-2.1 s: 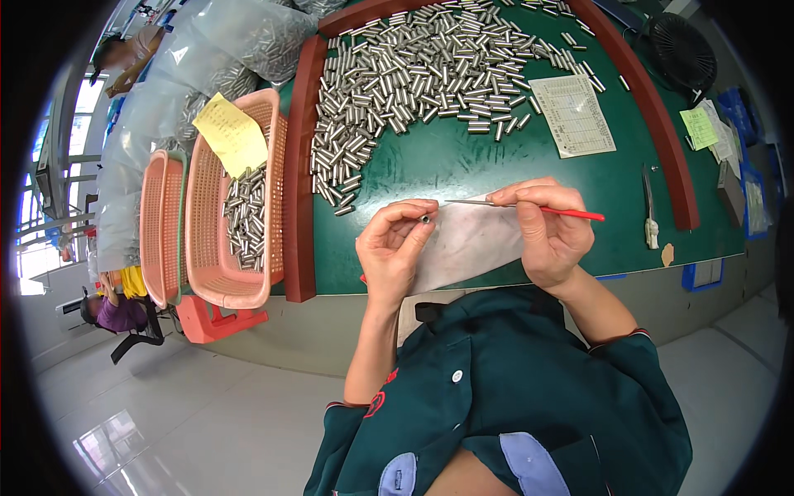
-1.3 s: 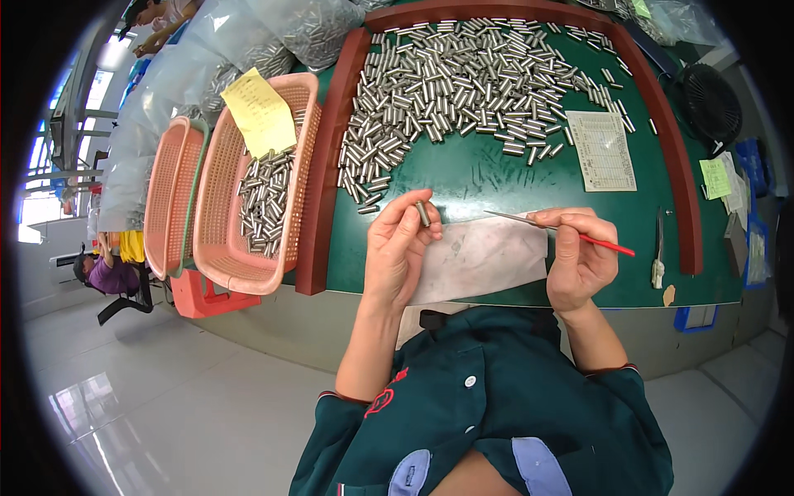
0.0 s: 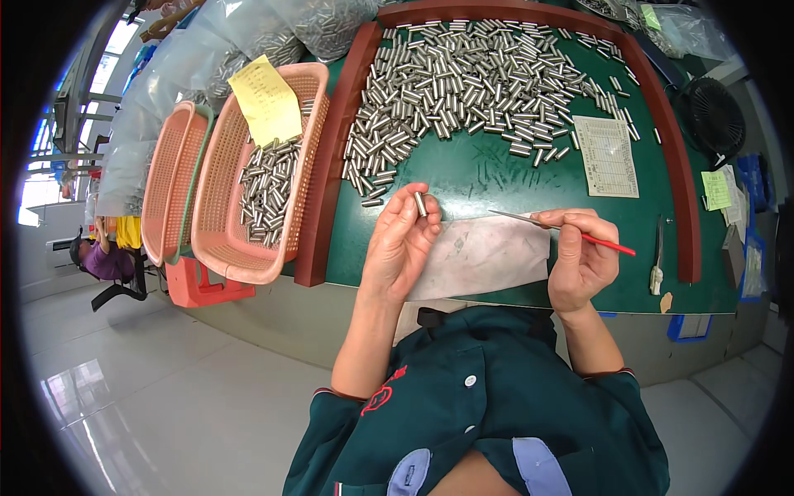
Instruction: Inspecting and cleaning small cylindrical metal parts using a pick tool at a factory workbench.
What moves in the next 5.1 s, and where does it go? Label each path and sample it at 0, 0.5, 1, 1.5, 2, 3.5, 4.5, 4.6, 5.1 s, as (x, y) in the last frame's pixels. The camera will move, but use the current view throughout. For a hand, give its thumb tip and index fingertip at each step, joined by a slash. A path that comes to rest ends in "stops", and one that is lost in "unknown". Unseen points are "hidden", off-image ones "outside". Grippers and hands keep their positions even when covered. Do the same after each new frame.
red-handled pick tool: (567, 231) (567, 231) (568, 233) (545, 238) (562, 234) (551, 168) (518, 182) (522, 183) (513, 190)
left hand: (405, 200)/(417, 188) (417, 200)/(416, 200) (400, 212)/(390, 205) (387, 223)/(385, 215) (441, 236)/(441, 207) (463, 143)/(470, 150) (462, 150)/(466, 150) (465, 150)/(469, 149) (464, 146)/(466, 141)
right hand: (565, 227)/(564, 218) (556, 223)/(562, 217) (553, 227)/(560, 220) (528, 226)/(536, 223) (541, 216)/(552, 217) (522, 153)/(534, 149) (489, 165)/(496, 156) (492, 168)/(502, 157) (494, 181)/(496, 161)

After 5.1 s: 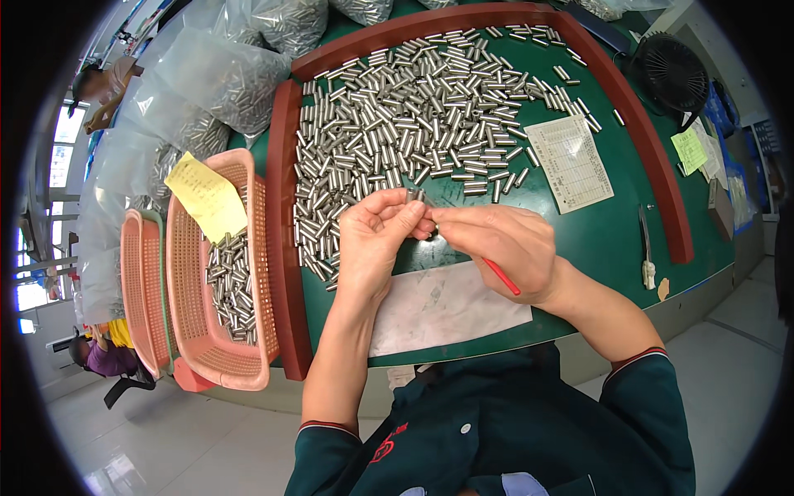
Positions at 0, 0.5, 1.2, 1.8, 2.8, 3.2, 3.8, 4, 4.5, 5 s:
red-handled pick tool: (474, 250) (472, 234) (508, 236) (489, 252) (503, 249) (491, 259) (513, 241) (508, 244) (496, 238) (487, 262)
small steel cylinder: (411, 195) (410, 193) (409, 190) (411, 194) (398, 189) (394, 188) (393, 195) (398, 199) (405, 202) (395, 204)
left hand: (412, 203)/(413, 196) (435, 214)/(434, 204) (406, 195)/(421, 200) (414, 199)/(426, 203) (405, 197)/(411, 195) (402, 192)/(409, 190) (407, 201)/(411, 186) (409, 202)/(412, 189) (416, 206)/(418, 192) (404, 209)/(405, 195)
right hand: (452, 242)/(447, 226) (458, 231)/(455, 223) (470, 226)/(487, 222) (459, 239)/(475, 236) (472, 236)/(482, 234) (468, 239)/(473, 240) (479, 230)/(492, 229) (475, 231)/(488, 230) (466, 229)/(484, 221) (456, 250)/(470, 245)

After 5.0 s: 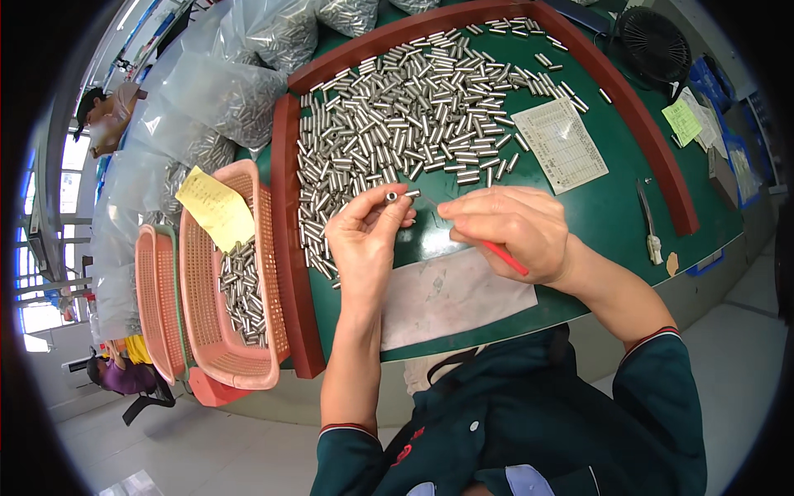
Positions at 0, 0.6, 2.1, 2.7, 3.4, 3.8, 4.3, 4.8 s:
red-handled pick tool: (479, 239) (497, 220) (472, 205) (485, 196) (472, 214) (466, 232) (466, 243) (465, 243)
small steel cylinder: (412, 195) (404, 232) (388, 234) stops
small steel cylinder: (392, 197) (384, 239) (367, 227) stops
left hand: (400, 201)/(400, 188) (395, 240)/(394, 226) (368, 229)/(387, 232) (369, 230)/(390, 237) stops
right hand: (449, 232)/(458, 221) (466, 224)/(454, 220) (483, 194)/(453, 205) (490, 186)/(457, 199) (472, 206)/(455, 214) (451, 243)/(452, 237) (462, 251)/(456, 247) (448, 248)/(455, 241)

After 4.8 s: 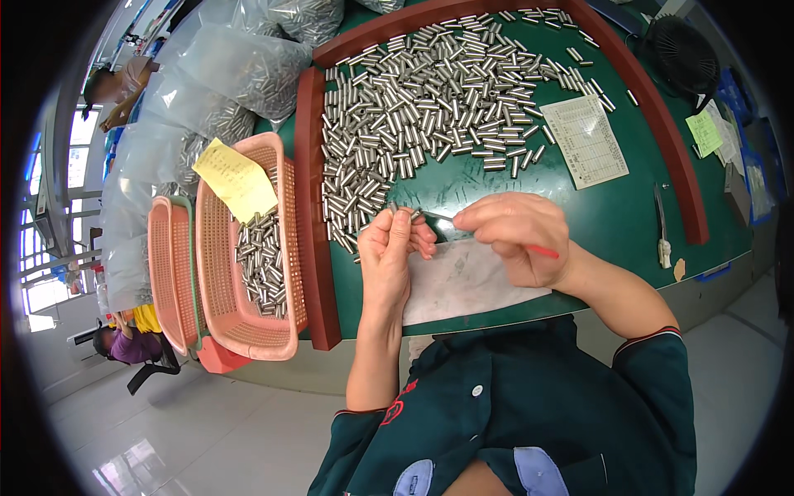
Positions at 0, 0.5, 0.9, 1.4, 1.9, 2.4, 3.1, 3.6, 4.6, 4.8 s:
red-handled pick tool: (491, 233) (500, 218) (493, 212) (507, 192) (502, 194) (502, 239) (512, 201) (504, 202) (515, 188) (513, 188)
small steel cylinder: (393, 210) (392, 209) (393, 210) (391, 209) (391, 207) (390, 206) (390, 229) hidden hidden hidden
left hand: (397, 210)/(415, 221) (398, 209)/(415, 220) (397, 211)/(415, 220) (395, 209)/(411, 215) (396, 210)/(414, 217) (390, 210)/(409, 222) (408, 214)/(409, 206) (410, 218)/(411, 207) (383, 217)/(390, 207) (384, 218)/(389, 206)
right hand: (475, 237)/(482, 230) (493, 220)/(487, 216) (494, 211)/(484, 212) (515, 181)/(495, 185) (509, 181)/(483, 192) (493, 227)/(487, 225) (515, 192)/(500, 198) (508, 193)/(494, 200) (522, 181)/(497, 180) (521, 179)/(496, 181)

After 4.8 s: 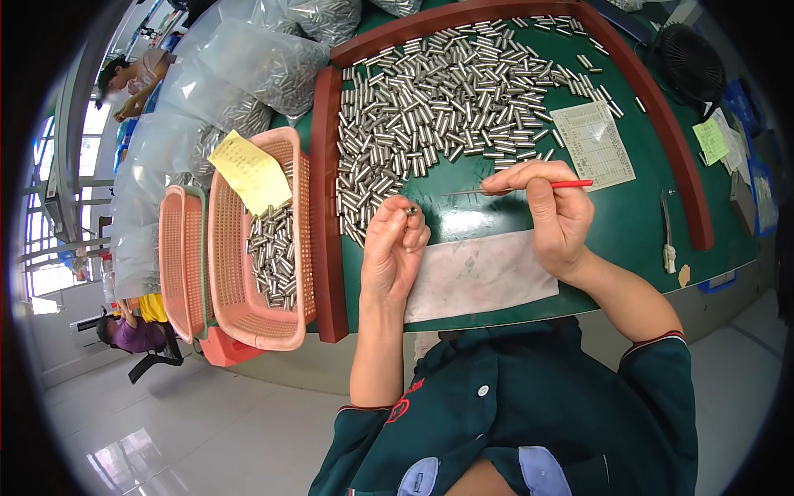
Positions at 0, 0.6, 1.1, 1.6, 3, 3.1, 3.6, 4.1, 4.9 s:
red-handled pick tool: (521, 187) hidden hidden (517, 184) (522, 182) (522, 179) (531, 184) (523, 207) (500, 218)
small steel cylinder: (411, 211) (396, 220) (389, 212) (396, 208) hidden hidden hidden hidden hidden
small steel cylinder: hidden hidden hidden hidden hidden (405, 243) (433, 186) (442, 190) (460, 198)
left hand: (396, 215)/(400, 203) (375, 215)/(390, 212) (370, 207)/(384, 206) (386, 210)/(402, 189) (343, 239)/(323, 204) (392, 240)/(398, 186) (432, 190)/(433, 173) (435, 193)/(437, 185) (452, 202)/(452, 195)

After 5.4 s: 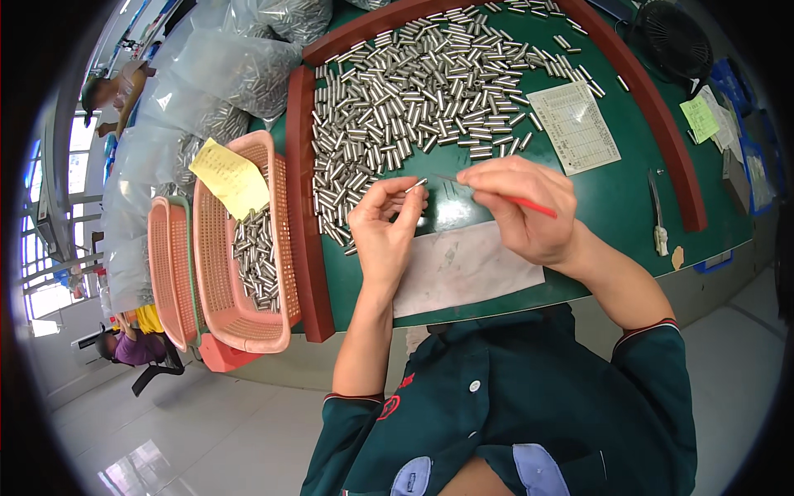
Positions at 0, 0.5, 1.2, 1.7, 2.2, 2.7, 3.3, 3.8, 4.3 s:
red-handled pick tool: (499, 195) (481, 189) (496, 192) (486, 198) (468, 214) (487, 198) (477, 235) (505, 192) (496, 192)
small steel cylinder: (416, 186) (414, 186) (413, 185) (418, 190) (434, 193) (422, 189) (412, 186) (411, 194) (415, 195)
right hand: (466, 195)/(474, 186) (462, 189)/(467, 182) (468, 190)/(478, 180) (459, 197)/(465, 187) (456, 215)/(451, 206) (461, 198)/(464, 188) (459, 220)/(450, 213) (479, 192)/(492, 180) (471, 193)/(484, 185)

